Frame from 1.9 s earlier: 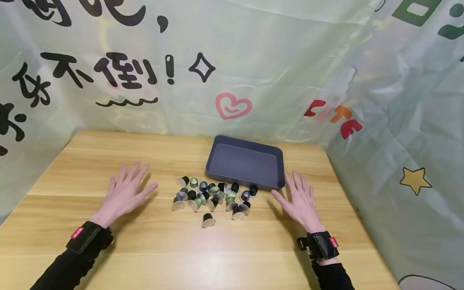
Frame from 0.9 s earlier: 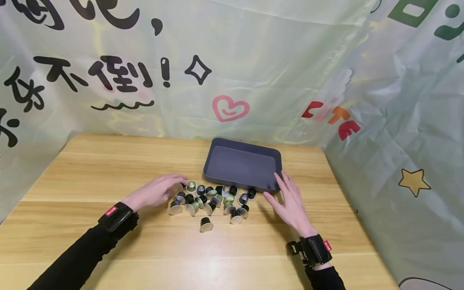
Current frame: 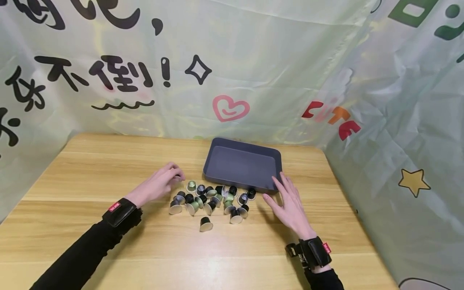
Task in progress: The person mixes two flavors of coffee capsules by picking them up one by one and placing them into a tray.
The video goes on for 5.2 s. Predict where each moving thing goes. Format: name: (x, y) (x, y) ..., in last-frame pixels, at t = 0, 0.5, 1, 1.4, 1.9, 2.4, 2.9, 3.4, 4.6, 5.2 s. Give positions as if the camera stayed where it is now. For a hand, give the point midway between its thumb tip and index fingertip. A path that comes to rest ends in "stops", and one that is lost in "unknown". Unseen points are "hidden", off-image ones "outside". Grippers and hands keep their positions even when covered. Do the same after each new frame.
black coffee capsule: (252, 193) (252, 193) (252, 193) (252, 193) (252, 193) (252, 193) (252, 193) (250, 194) (254, 203) (253, 189)
left hand: (179, 183) (204, 173) (220, 169) (226, 171) (224, 174) (218, 170) (190, 185) (188, 193) stops
right hand: (273, 187) (271, 190) (268, 191) (267, 193) (270, 194) (265, 199) (255, 199) (254, 196) (254, 205) (253, 190)

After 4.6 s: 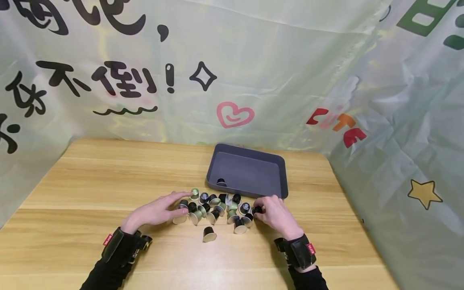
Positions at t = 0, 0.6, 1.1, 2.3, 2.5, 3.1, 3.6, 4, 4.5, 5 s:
black coffee capsule: (258, 211) (258, 197) (253, 176) (242, 186) stops
left hand: (193, 202) (194, 203) (194, 205) (192, 208) (189, 210) (186, 212) (184, 216) (184, 216) (184, 213) (184, 210)
right hand: (258, 213) (258, 198) (252, 177) (256, 188) stops

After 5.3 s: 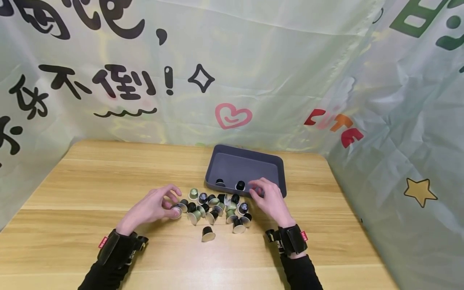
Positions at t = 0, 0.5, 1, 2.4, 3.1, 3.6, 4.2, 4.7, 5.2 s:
dark blue coffee capsule: (176, 211) (175, 207) (181, 197) (213, 173) stops
left hand: (182, 207) (183, 205) (189, 196) (189, 189) (189, 191) unknown
right hand: (253, 189) (253, 189) (252, 190) (247, 201) (243, 210) (246, 209) stops

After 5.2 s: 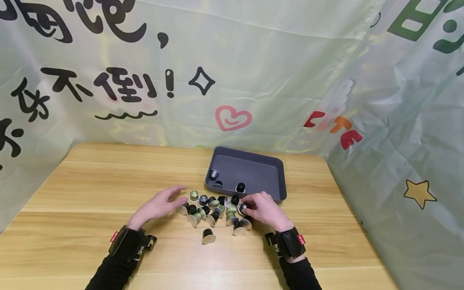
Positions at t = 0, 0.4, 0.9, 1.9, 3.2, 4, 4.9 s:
dark blue coffee capsule: (244, 207) (245, 205) (243, 205) (252, 187) (248, 184) stops
left hand: (189, 193) (190, 193) (190, 193) (190, 193) (196, 212) (192, 214) (192, 212)
right hand: (245, 208) (245, 205) (244, 205) (254, 186) (264, 184) stops

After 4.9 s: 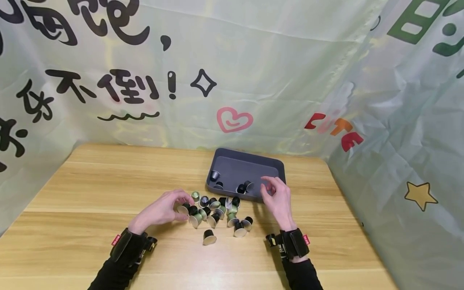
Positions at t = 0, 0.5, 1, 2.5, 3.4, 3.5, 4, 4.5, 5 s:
right hand: (266, 183) (265, 184) (265, 183) (258, 186) (256, 188) stops

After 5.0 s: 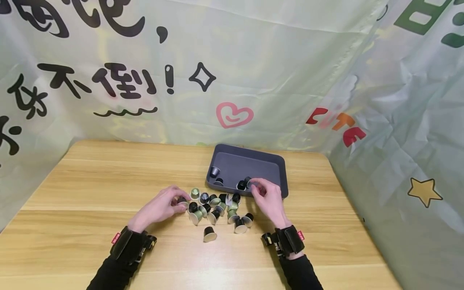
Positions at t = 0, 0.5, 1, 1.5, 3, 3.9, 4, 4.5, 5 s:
dark blue coffee capsule: (182, 202) (182, 201) (184, 199) (184, 198) (188, 196) (205, 194) (207, 194) (216, 197) (223, 197)
left hand: (190, 206) (191, 203) (192, 201) (192, 200) (195, 197) (211, 194) (213, 194) (219, 197) (221, 198)
right hand: (255, 185) (255, 186) (254, 186) (254, 186) (254, 185) (242, 189) (238, 191) (224, 199) (225, 196)

